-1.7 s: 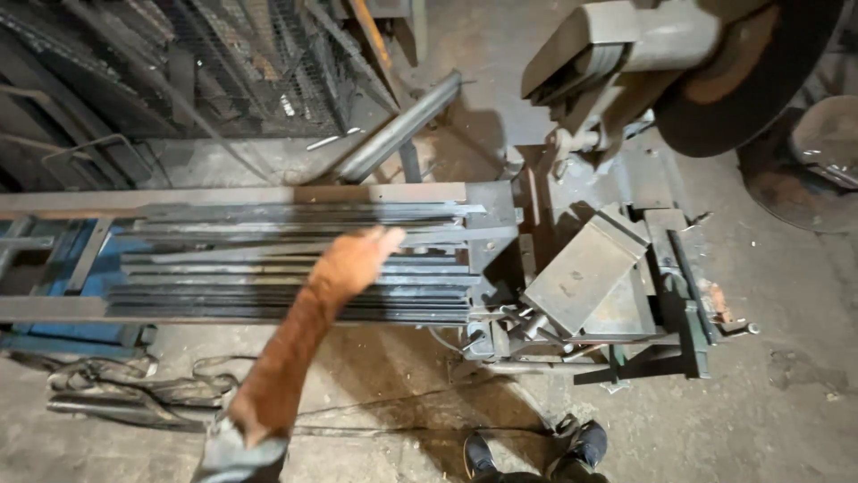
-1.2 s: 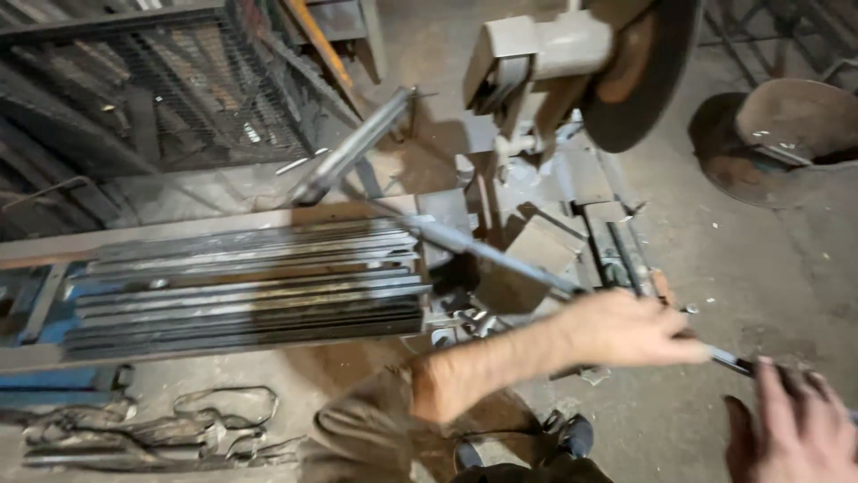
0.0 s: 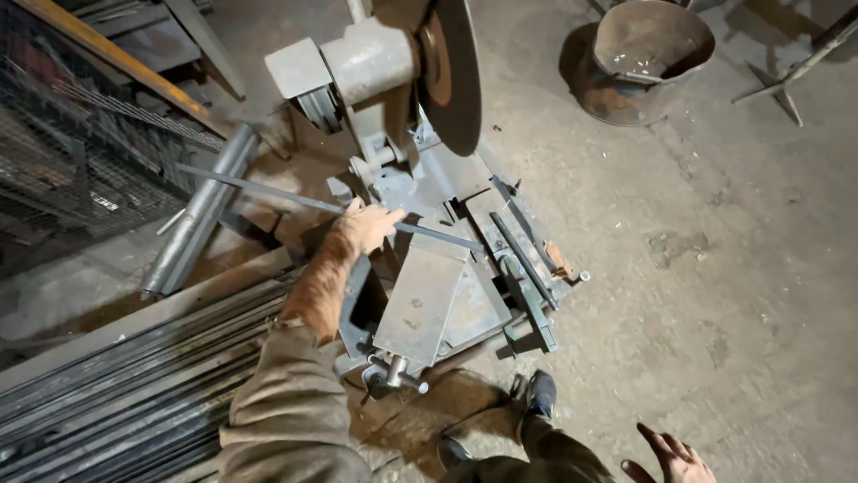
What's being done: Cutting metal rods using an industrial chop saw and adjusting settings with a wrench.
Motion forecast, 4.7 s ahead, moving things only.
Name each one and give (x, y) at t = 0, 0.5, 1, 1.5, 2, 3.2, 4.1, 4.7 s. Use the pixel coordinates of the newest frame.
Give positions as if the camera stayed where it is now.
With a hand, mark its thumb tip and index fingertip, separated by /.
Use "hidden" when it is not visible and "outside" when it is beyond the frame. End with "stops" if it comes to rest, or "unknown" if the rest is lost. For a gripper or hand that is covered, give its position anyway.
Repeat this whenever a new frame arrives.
long thin metal bar: (328, 208) (318, 206) (331, 208) (338, 209) (346, 209) (338, 209) stops
steel vise T-handle: (395, 373) (395, 373) (395, 373) (395, 373) (391, 369) (391, 366) stops
right hand: (628, 463)/(645, 425) (621, 482)/(633, 442) (494, 409)/(518, 394) (405, 369)/(425, 371) (388, 381)/(404, 373) (412, 365)/(405, 376) (368, 362)/(394, 372) (393, 358)/(387, 365)

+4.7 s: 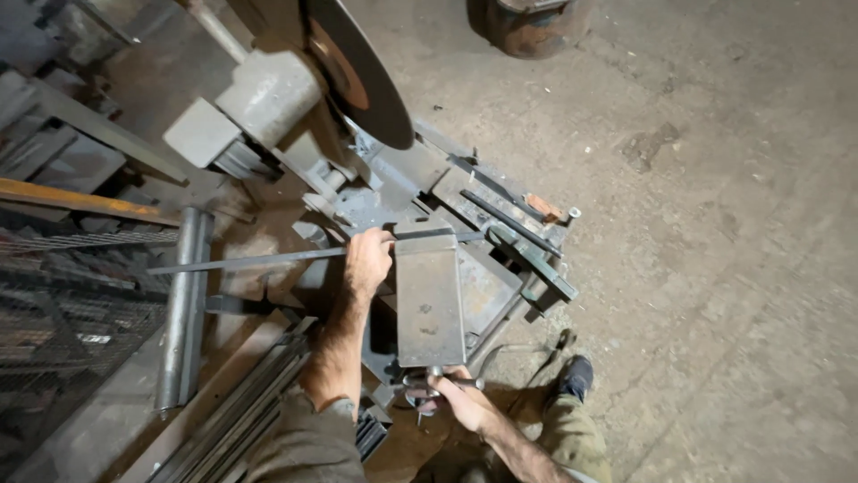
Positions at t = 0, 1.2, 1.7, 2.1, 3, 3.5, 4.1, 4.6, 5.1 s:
long thin metal bar: (315, 254) (336, 245) (337, 242) (331, 249) (312, 255) stops
steel vise T-handle: (434, 382) hidden (460, 357) (460, 357) (436, 378) (429, 382) (421, 383) (421, 385) (405, 399)
left hand: (390, 245)/(394, 242) (394, 238)/(395, 233) (390, 239)/(394, 230) (384, 247)/(382, 239) (340, 363)/(372, 371) (338, 363)/(375, 380) (334, 366)/(372, 373) (363, 363)/(395, 377) (453, 379)/(423, 391)
right hand: (437, 378)/(433, 386) (435, 354)/(452, 297) (445, 354)/(448, 293) (462, 347)/(477, 284) (495, 374)/(501, 374) (470, 382)/(483, 379) (473, 389)/(480, 391) (475, 396)/(486, 386) (537, 243)/(536, 210)

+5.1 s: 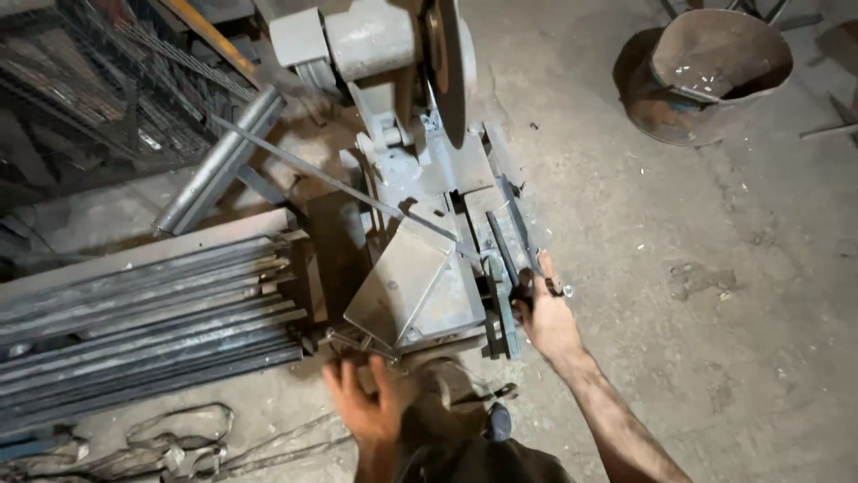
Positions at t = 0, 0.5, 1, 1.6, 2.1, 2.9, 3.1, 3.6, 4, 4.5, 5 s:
short dark metal rod: (507, 262) (562, 279) (550, 239) (544, 234) (547, 235) (553, 229) (544, 235) (539, 231) (542, 233) (558, 248) (562, 251)
left hand: (378, 363)/(351, 357) (446, 366)/(436, 361) (491, 439)/(483, 434) (492, 442)/(475, 432) (491, 444)/(477, 438) (493, 447)/(474, 434) (497, 452)/(472, 434) (496, 455)/(475, 439) (494, 455)/(470, 439) (498, 461)/(475, 443) (500, 465)/(477, 446)
right hand: (522, 301)/(541, 273) (601, 288)/(594, 294) (584, 230)/(582, 230) (581, 228)/(581, 227) (584, 229)/(584, 227) (590, 224)/(589, 225) (583, 227)/(582, 226) (583, 224)/(582, 229) (575, 227)/(578, 228) (571, 247)/(573, 263) (576, 242)/(575, 258)

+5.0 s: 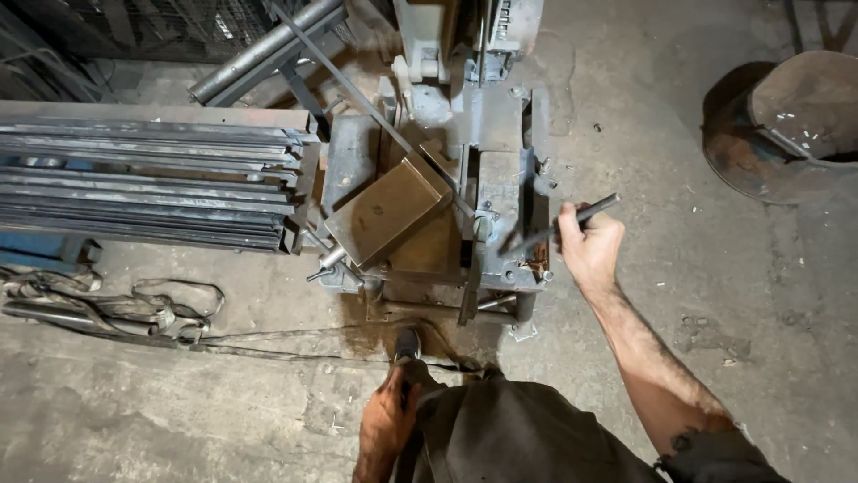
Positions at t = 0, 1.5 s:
short dark metal rod: (560, 227) (534, 185)
right hand: (564, 204)/(559, 222) (533, 177)/(540, 182)

